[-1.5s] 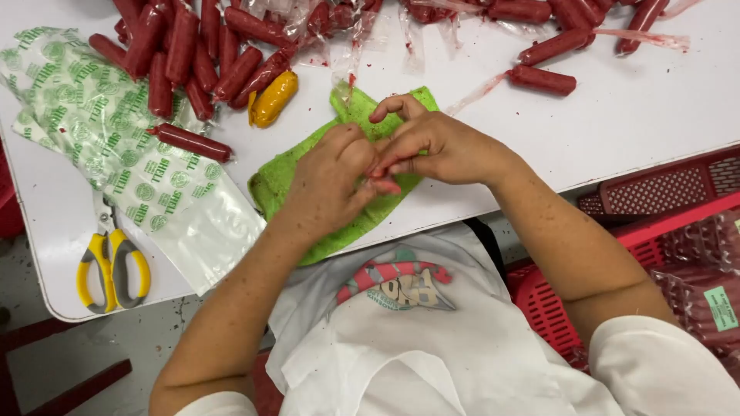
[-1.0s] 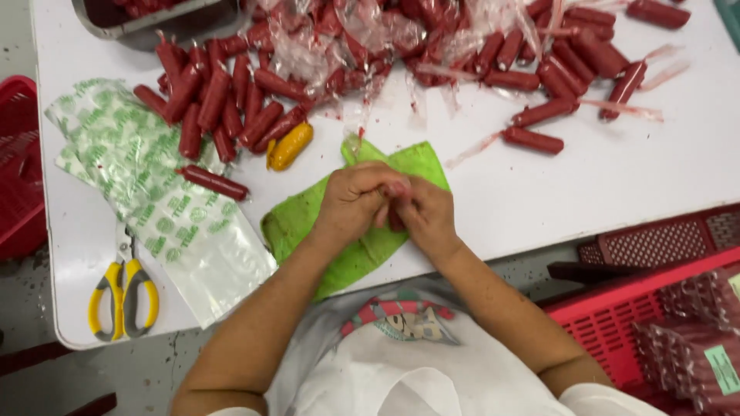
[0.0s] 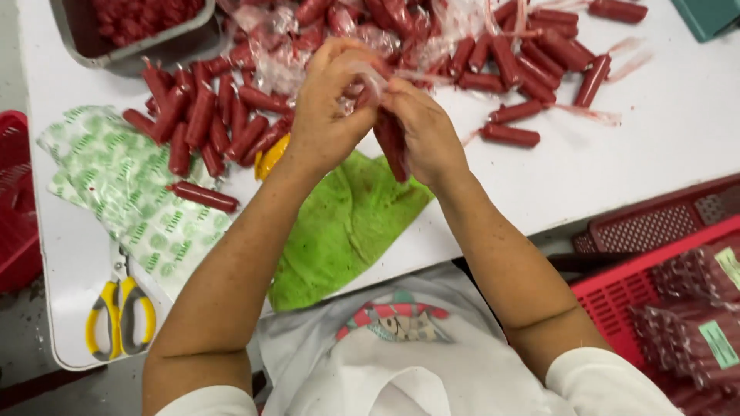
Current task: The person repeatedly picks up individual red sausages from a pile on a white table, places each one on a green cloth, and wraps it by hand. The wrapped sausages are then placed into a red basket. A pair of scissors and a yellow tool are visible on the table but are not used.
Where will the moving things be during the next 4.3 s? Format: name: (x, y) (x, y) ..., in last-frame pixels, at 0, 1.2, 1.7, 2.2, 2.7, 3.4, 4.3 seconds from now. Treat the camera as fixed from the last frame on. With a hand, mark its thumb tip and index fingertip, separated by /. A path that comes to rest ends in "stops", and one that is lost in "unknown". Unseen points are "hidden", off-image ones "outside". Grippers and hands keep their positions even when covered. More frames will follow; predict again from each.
red sausage in plastic casing: (392, 144) (384, 325) (340, 229) (361, 225) (372, 206) (404, 215) (505, 26)
left hand: (376, 96)/(385, 85) (366, 343)/(356, 345) (385, 239)/(383, 247) (363, 221)/(364, 232) (389, 235)/(367, 217) (369, 173)/(382, 169) (351, 214)/(362, 193)
right hand: (388, 95)/(390, 121) (397, 338)/(392, 350) (369, 206)/(371, 204) (375, 228)/(370, 234) (368, 212)/(361, 203) (389, 188)/(380, 209) (387, 137)/(373, 140)

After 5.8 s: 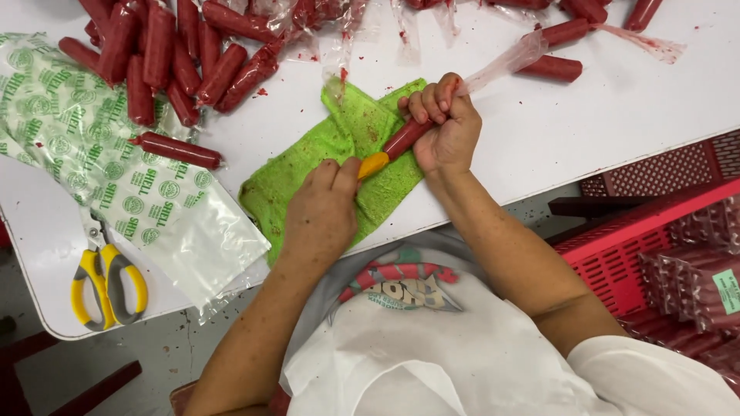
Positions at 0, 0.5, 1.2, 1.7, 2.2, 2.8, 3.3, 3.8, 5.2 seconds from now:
yellow wrapped tool: (365, 169) (320, 137) (279, 98) stops
red sausage in plastic casing: (408, 135) (409, 137) (388, 197) (377, 243) (394, 192) (396, 172) (428, 151) hidden hidden
red sausage in plastic casing: hidden hidden hidden hidden hidden hidden hidden outside (315, 213)
left hand: (354, 184)/(357, 163) (319, 157)/(302, 115) (261, 217)/(326, 192) (382, 220)/(393, 209) (369, 184)/(373, 179) (378, 171)/(378, 156) (370, 78)/(370, 83) outside (346, 229)/(328, 178)
right hand: (446, 82)/(445, 109) (436, 100)/(446, 108) (368, 196)/(373, 197) (414, 214)/(416, 218) (400, 193)/(395, 203) (377, 177)/(405, 151) (416, 127)/(403, 143) (437, 112)/(437, 83) (330, 203)/(325, 208)

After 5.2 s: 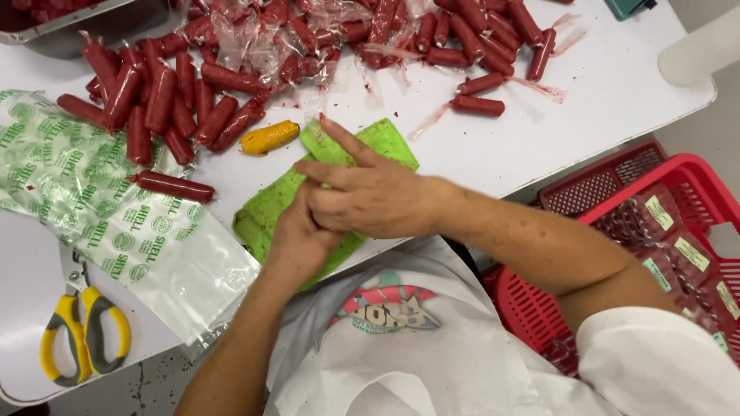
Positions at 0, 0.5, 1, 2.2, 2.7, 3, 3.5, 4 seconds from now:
red sausage in plastic casing: (314, 217) (271, 265) (248, 236) (382, 265) (365, 192) (364, 201) (355, 192) (445, 59)
left hand: (341, 233)/(321, 191) (281, 231)/(253, 168) (231, 215)/(232, 201) (366, 275)/(374, 272) (357, 200)/(354, 203) (391, 215)/(360, 187) (355, 190)/(327, 166) outside
right hand: (331, 201)/(326, 207) (261, 189)/(273, 186) unknown

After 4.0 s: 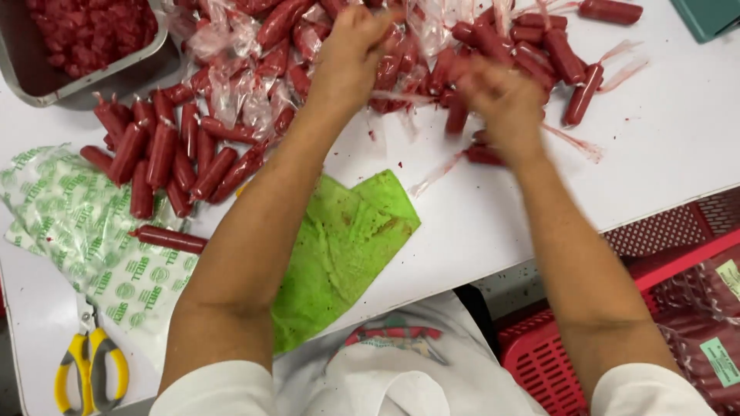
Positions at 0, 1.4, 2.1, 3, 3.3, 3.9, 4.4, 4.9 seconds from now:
red sausage in plastic casing: (458, 110) (518, 95) stops
red sausage in plastic casing: (387, 52) (335, 279) (304, 298) (236, 297) (227, 239) (347, 304) (348, 362) (353, 275)
left hand: (389, 50)/(395, 32) (343, 294)/(327, 303) (303, 329)/(313, 321) (208, 288)/(208, 278) (155, 237)/(185, 219) (259, 344)/(320, 317) (340, 340)/(356, 333) (300, 291)/(315, 285)
right hand: (455, 94)/(459, 83) (342, 290)/(317, 273) (299, 265)/(316, 264) (59, 35)/outside (172, 235)/(176, 254) (325, 321)/(326, 310) (363, 348)/(365, 348) (344, 291)/(339, 297)

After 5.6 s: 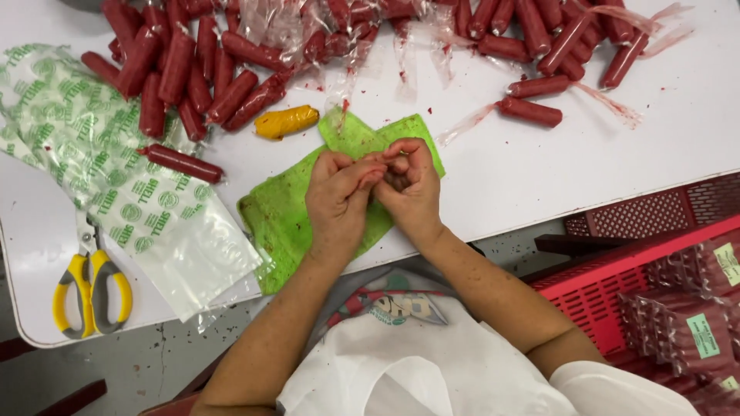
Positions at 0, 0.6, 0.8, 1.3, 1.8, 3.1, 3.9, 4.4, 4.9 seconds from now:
red sausage in plastic casing: (391, 176) outside outside hidden hidden hidden hidden hidden hidden
red sausage in plastic casing: hidden hidden hidden hidden (389, 78) (339, 226) (53, 197) outside (364, 178)
red sausage in plastic casing: hidden hidden hidden hidden (409, 169) hidden (336, 198) stops
left hand: (374, 171)/(380, 161) outside outside (440, 3)/outside (385, 80)/(386, 69) (371, 222)/(356, 225) (188, 193)/(186, 149) (93, 79)/(109, 72) (209, 228)/(227, 164)
right hand: (367, 176)/(390, 152) outside (483, 114)/(473, 94) (471, 139)/(457, 121) (391, 145)/(409, 112) (381, 186)/(389, 204) (134, 79)/(172, 94) (87, 80)/outside (361, 151)/(375, 175)

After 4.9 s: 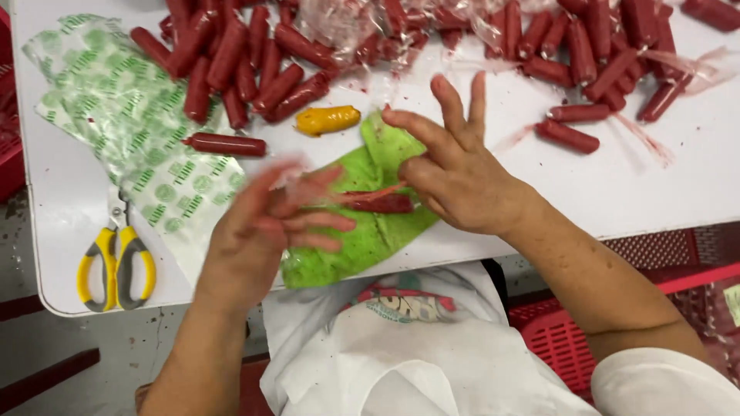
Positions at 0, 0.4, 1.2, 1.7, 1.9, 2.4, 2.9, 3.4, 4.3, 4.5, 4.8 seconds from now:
red sausage in plastic casing: (425, 191) (455, 218) (476, 191) (501, 184) (525, 177) (628, 95) stops
red sausage in plastic casing: (377, 202) (377, 202) (377, 202) (377, 202) (377, 202) (364, 202) (352, 215) (407, 213) (411, 316) (385, 266) (389, 185)
left hand: (277, 224)/(295, 162) (415, 259)/(421, 263) (479, 214)/(449, 183) (499, 158)/(504, 158) (489, 77)/(492, 84) (278, 166)/(277, 143) (336, 174)/(344, 163) (422, 183)/(417, 191) (388, 298)/(389, 301) (411, 264)/(414, 269) (406, 214)/(402, 232)
right hand: (414, 161)/(424, 185) (468, 254)/(442, 258) (463, 192)/(451, 194) (469, 168)/(467, 170) (494, 143)/(477, 158) (355, 212)/(354, 168) (348, 201)/(339, 210) (399, 216)/(387, 220) (440, 323)/(439, 334) (419, 238)/(417, 232) (418, 202)/(416, 197)

